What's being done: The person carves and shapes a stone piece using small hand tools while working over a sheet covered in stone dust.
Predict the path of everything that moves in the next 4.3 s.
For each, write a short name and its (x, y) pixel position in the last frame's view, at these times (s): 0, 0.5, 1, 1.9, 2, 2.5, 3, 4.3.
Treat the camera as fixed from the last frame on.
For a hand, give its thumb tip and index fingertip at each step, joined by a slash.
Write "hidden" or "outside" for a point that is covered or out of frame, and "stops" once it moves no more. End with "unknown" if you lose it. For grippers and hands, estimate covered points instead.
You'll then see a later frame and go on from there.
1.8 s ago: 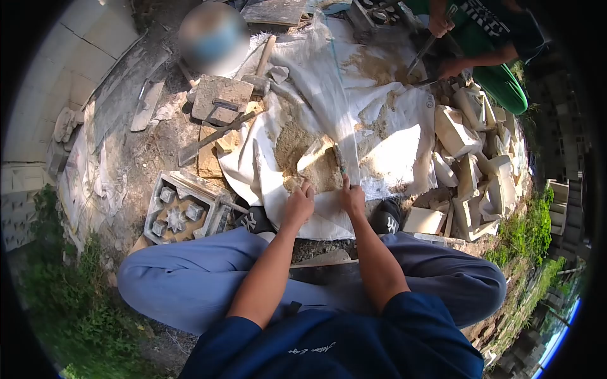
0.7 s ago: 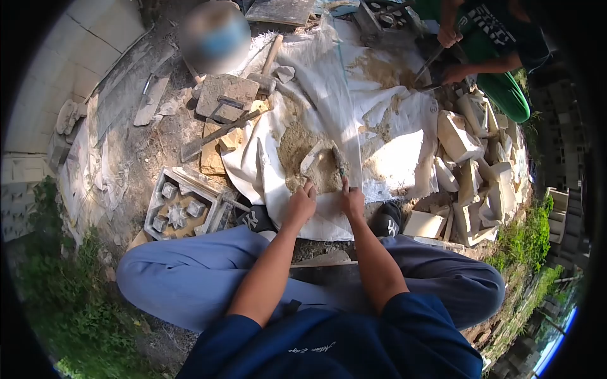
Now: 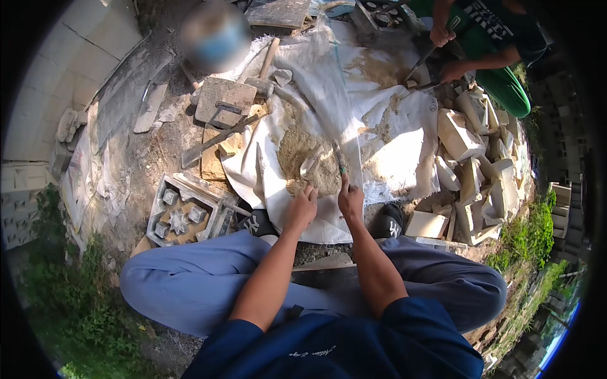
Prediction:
green-handled metal scraper: (340, 165) (336, 170) (334, 171) (331, 180) (330, 180) (338, 172) (344, 160) (334, 170)
right hand: (344, 175)/(344, 193) (340, 179)/(343, 198) (339, 180)/(343, 200) (335, 192)/(340, 210) (335, 190)/(339, 208) (343, 182)/(345, 200) (347, 173)/(347, 192) (338, 180)/(342, 201)

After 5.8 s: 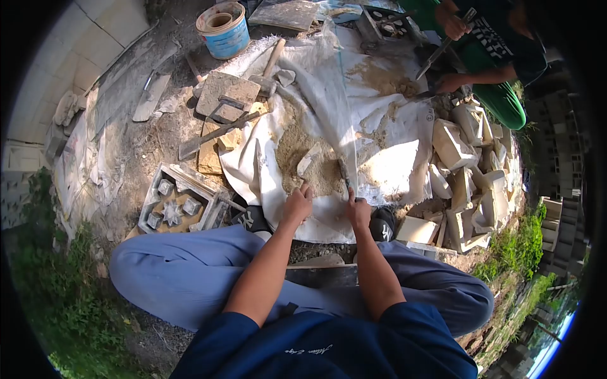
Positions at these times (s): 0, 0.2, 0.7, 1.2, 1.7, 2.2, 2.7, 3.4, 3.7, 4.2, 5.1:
pointed trowel with pale dusty blade: (307, 162) (308, 163) (308, 163) (299, 157) (298, 161) (297, 167) (295, 173) (306, 178) stops
green-handled metal scraper: (345, 176) (345, 172) (329, 183) (335, 194) (324, 203) (319, 186) (322, 191) (326, 185) (326, 183) (323, 194) (332, 191)
left hand: (311, 187)/(305, 197) (312, 188)/(305, 197) (311, 191)/(304, 196) (301, 182)/(291, 187) (297, 188)/(286, 192) (303, 202)/(290, 208) (308, 205)/(297, 210) (316, 208)/(304, 212) (318, 207)/(306, 210) (314, 213)/(303, 217) (320, 210)/(308, 215)
right hand: (352, 188)/(356, 205) (351, 183)/(353, 204) (336, 194)/(339, 213) (348, 211)/(355, 221) (336, 216)/(342, 224) (318, 201)/(325, 206) (325, 204)/(330, 220) (332, 200)/(335, 219) (332, 197)/(335, 218) (330, 206)/(335, 227) (337, 205)/(335, 226)

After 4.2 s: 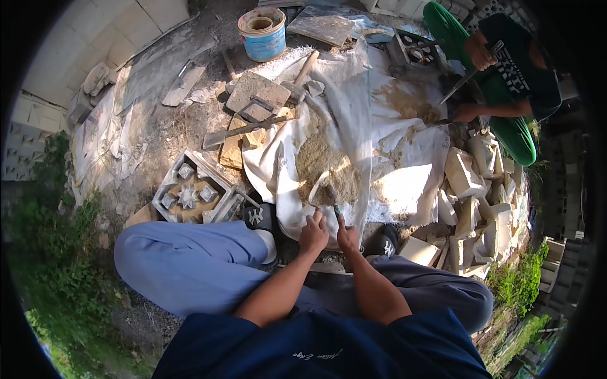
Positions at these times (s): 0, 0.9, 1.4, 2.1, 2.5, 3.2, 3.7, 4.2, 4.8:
green-handled metal scraper: (335, 203) (343, 201) (342, 205) (343, 199) (336, 202) (346, 187) (342, 192) (340, 192) (358, 194)
right hand: (340, 215)/(341, 236) (346, 214)/(342, 235) (344, 218)/(345, 238) (346, 214)/(344, 235) (343, 215)/(344, 235) (350, 205)/(346, 226) (343, 209)/(343, 229) (346, 207)/(343, 228) (360, 209)/(350, 228)

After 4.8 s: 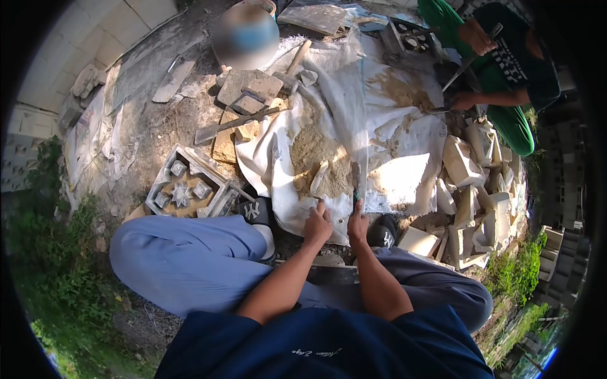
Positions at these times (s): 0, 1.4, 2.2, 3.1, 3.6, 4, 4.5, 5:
pointed trowel with pale dusty blade: (319, 181) (320, 174) (320, 175) (316, 171) (298, 165) stops
green-handled metal scraper: (356, 185) (344, 176) (354, 160) (335, 173) (327, 160) (313, 175) stops
left hand: (328, 210)/(316, 212) (328, 206)/(315, 203) (328, 206)/(316, 203) (323, 203)/(311, 202) (310, 197)/(298, 195) stops
right hand: (358, 201)/(349, 220) (345, 189)/(343, 209) (356, 177)/(353, 198) (340, 186)/(339, 204) (332, 176)/(335, 199) (318, 190)/(322, 205) stops

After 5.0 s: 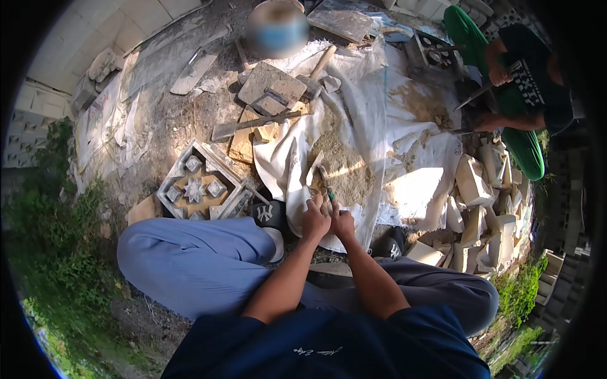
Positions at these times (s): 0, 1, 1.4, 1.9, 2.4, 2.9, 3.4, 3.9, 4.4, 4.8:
green-handled metal scraper: (327, 186) (346, 161) (354, 155) (361, 156) (364, 158) (349, 163) (341, 155) (349, 156) stops
right hand: (333, 200)/(336, 218) (348, 179)/(347, 201) (354, 173)/(352, 195) (362, 173)/(356, 194) (362, 174)/(359, 198) (353, 175)/(352, 198) (346, 165)/(348, 186) (354, 167)/(352, 189) stops

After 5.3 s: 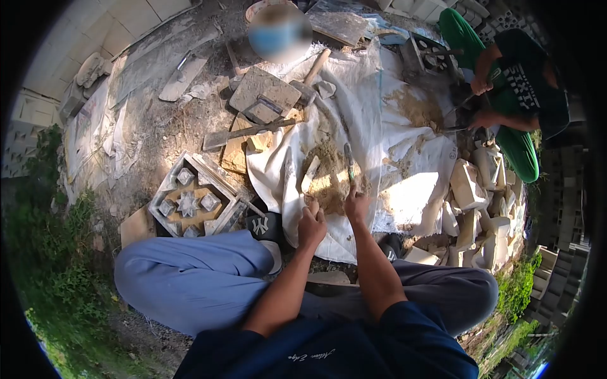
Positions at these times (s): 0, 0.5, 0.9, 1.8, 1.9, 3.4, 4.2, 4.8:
green-handled metal scraper: (350, 168) (362, 160) (361, 162) (349, 171) (349, 167) (336, 173) (343, 162) (338, 176)
right hand: (352, 179)/(350, 201) (363, 176)/(357, 197) (361, 179)/(354, 200) (352, 184)/(351, 204) (352, 180)/(350, 203) (341, 183)/(341, 204) (340, 183)/(336, 205) (338, 194)/(331, 211)

